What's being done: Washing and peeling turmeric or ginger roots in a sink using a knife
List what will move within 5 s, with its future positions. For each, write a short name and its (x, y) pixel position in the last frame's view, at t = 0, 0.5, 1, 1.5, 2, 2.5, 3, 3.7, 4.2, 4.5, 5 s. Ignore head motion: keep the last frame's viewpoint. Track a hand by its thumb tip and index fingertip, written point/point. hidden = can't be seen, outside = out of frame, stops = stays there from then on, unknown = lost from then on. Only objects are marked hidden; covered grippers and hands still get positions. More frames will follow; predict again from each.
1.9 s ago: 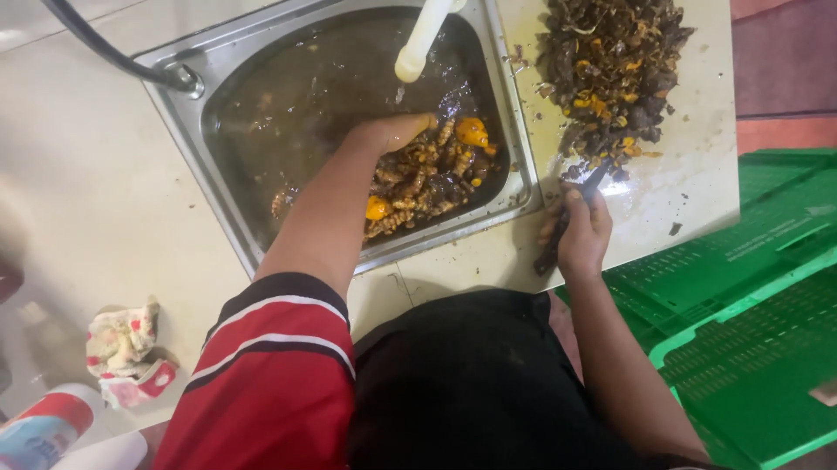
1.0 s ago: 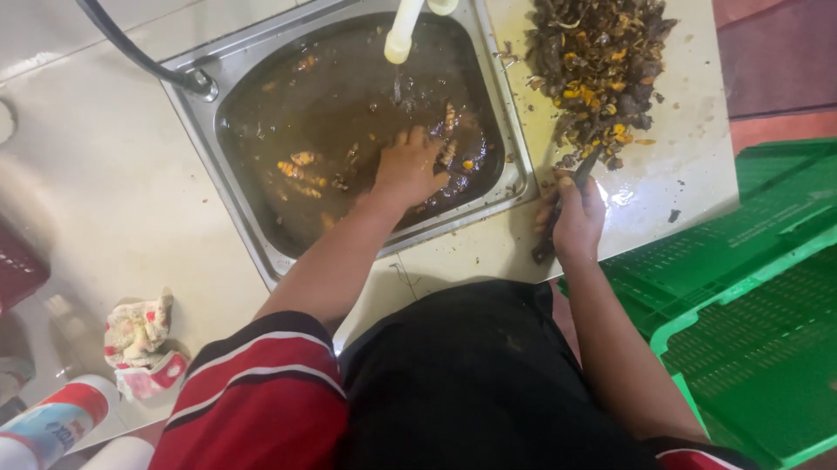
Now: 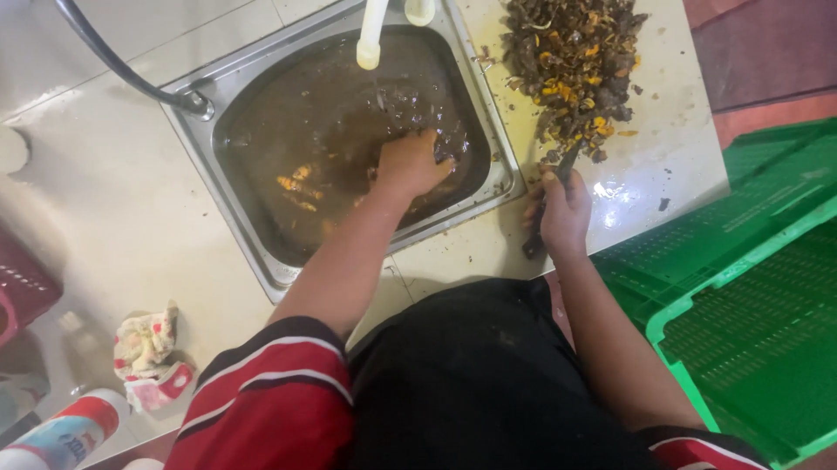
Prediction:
dark-handled knife: (553, 193) (553, 198) (549, 190) (470, 199) (466, 199) (569, 176) (465, 196) (455, 207) (519, 204) (450, 213) (529, 200)
knobby turmeric root cluster: hidden hidden (399, 150) (411, 183) (411, 191) (404, 196) (422, 208) (420, 200) (411, 193) (419, 191) (404, 179)
left hand: (450, 164)/(434, 145) (449, 166)/(443, 135) (414, 146)/(404, 129) (438, 190)/(433, 161) (437, 200)/(433, 181) (400, 158)/(412, 154) (428, 168)/(434, 164) (419, 147)/(439, 148) (385, 146)/(410, 153) (393, 140)/(417, 139) (386, 133)/(389, 129)
right hand: (551, 175)/(543, 172) (550, 176)/(541, 182) (542, 183)/(538, 171) (462, 211)/(458, 157) (460, 204)/(448, 166) (564, 152)/(573, 124) (445, 196)/(435, 157) (450, 209)/(435, 178) (494, 190)/(488, 183) (441, 217)/(430, 176) (522, 178)/(524, 131)

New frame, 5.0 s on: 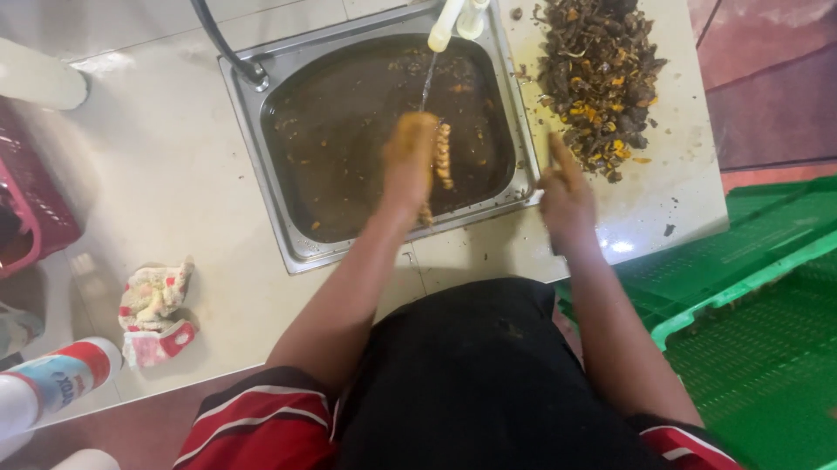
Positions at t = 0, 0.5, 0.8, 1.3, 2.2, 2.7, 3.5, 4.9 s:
dark-handled knife: (555, 196) (491, 201) (493, 201) (495, 192) (538, 197) (521, 189) (534, 194) (493, 200)
knobby turmeric root cluster: (439, 166) (452, 165) (453, 160) (449, 175) (462, 177) (464, 158) (465, 168) (467, 159)
left hand: (432, 119)/(431, 119) (452, 122)/(451, 110) (442, 108)/(465, 110) (445, 143)/(480, 123) (454, 158)/(475, 139) (464, 180)/(474, 147) (475, 186)/(467, 150) (465, 179)/(469, 134)
right hand: (552, 173)/(557, 133) (464, 205)/(469, 185) (465, 206)/(475, 181) (485, 197)/(483, 146) (540, 174)/(548, 125) (505, 189)/(505, 142) (541, 165)/(546, 119) (495, 199)/(482, 156)

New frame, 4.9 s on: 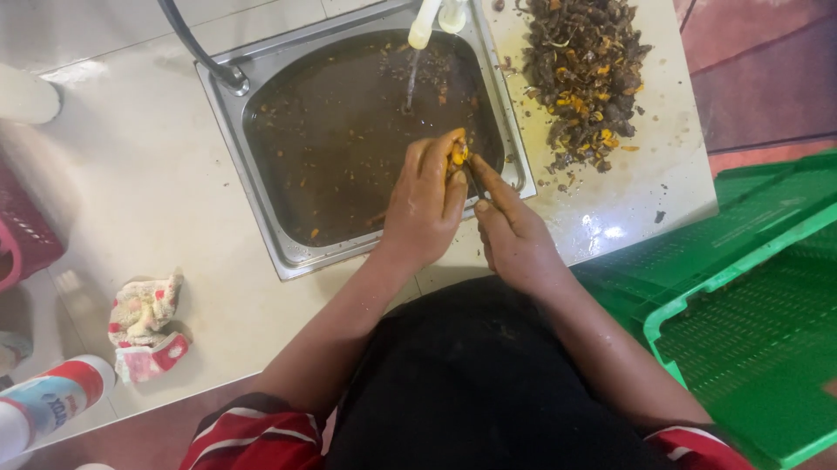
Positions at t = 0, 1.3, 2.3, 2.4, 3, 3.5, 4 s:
dark-handled knife: (485, 198) (550, 209) (521, 211) (560, 196) (524, 213) (561, 211) (563, 205)
knobby turmeric root cluster: (456, 158) (438, 181) (456, 183) (449, 182) (434, 176) (322, 141) hidden
left hand: (456, 179)/(458, 133) (423, 166)/(439, 136) (443, 169)/(455, 138) (449, 176)/(448, 135) (416, 141)/(448, 142) (333, 140)/(322, 128) (414, 114)/(406, 121)
right hand: (487, 198)/(472, 155) (545, 174)/(551, 140) (518, 180)/(519, 144) (558, 163)/(577, 111) (514, 187)/(517, 153) (568, 178)/(563, 163) (553, 190)/(549, 181)

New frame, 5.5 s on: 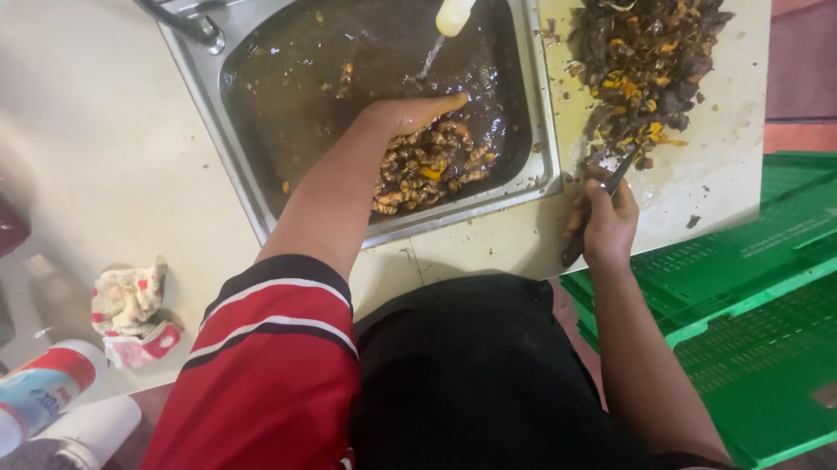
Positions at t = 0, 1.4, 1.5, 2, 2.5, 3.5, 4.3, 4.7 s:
dark-handled knife: (599, 202) (592, 205) (591, 205) (591, 201) (586, 206) (463, 248) (468, 247) (524, 230)
small handful of turmeric roots: hidden (401, 151) (400, 153) (398, 165) (385, 170) (438, 176) (437, 177) (443, 182)
left hand: (470, 94)/(451, 112) (393, 134)/(400, 121) (387, 127)/(404, 127) (377, 118)/(398, 151) (376, 134)/(387, 116) (417, 134)/(441, 143) (413, 145)/(434, 156) (413, 140)/(437, 151)
right hand: (594, 185)/(592, 172) (589, 182)/(585, 171) (588, 182)/(586, 170) (588, 181)/(586, 170) (585, 184)/(581, 171) (450, 243)/(447, 183) (450, 247)/(442, 201) (513, 206)/(528, 142)

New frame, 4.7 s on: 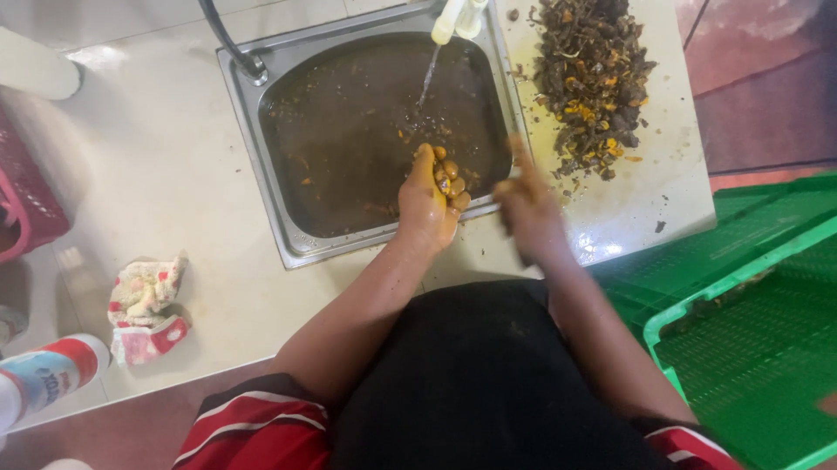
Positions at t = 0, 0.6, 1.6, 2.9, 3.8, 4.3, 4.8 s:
dark-handled knife: (515, 209) (468, 220) (466, 219) (481, 211) (507, 220) (488, 209) (488, 206)
small handful of turmeric roots: (446, 181) (443, 179) (445, 182) (456, 173) (455, 180) (467, 183) (467, 190)
left hand: (422, 148)/(441, 155) (428, 147)/(446, 153) (418, 145)/(444, 166) (442, 135)/(476, 139) (446, 140)/(473, 144) (464, 142)/(484, 163) (469, 145)/(484, 170)
right hand: (504, 187)/(513, 138) (453, 220)/(448, 172) (463, 222)/(452, 180) (477, 214)/(468, 185) (498, 202)/(492, 168) (482, 211)/(479, 171) (486, 207)/(479, 178)

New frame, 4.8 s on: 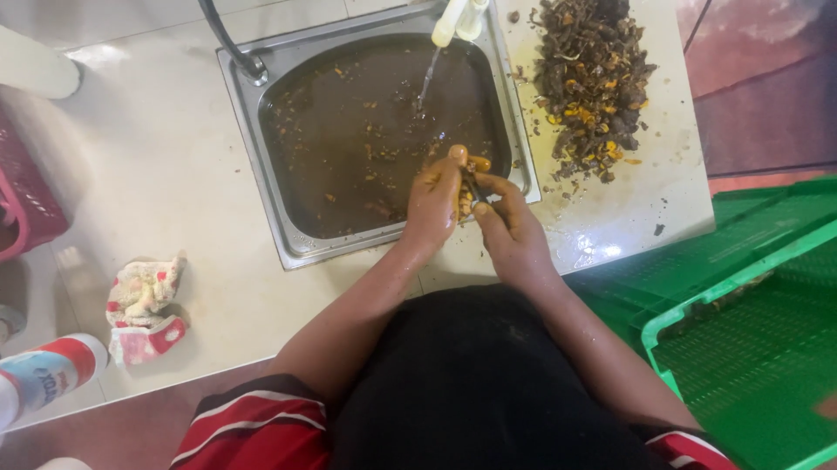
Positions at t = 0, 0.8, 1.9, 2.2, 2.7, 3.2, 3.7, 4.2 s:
dark-handled knife: (487, 206) (583, 221) (584, 221) (583, 217) (583, 209) (587, 214) stops
left hand: (468, 146)/(483, 171) (357, 174)/(343, 160) (589, 107)/(584, 76) (500, 116)/(497, 113) (359, 108)/(351, 104) (336, 155)/(330, 162) (351, 197)/(338, 202) (407, 168)/(398, 181)
right hand: (485, 208)/(478, 178) (597, 192)/(601, 175) (603, 189)/(585, 191) (602, 190)/(585, 202) (601, 186)/(580, 202) (603, 188)/(586, 202) (610, 187)/(591, 184) (607, 186)/(589, 180)

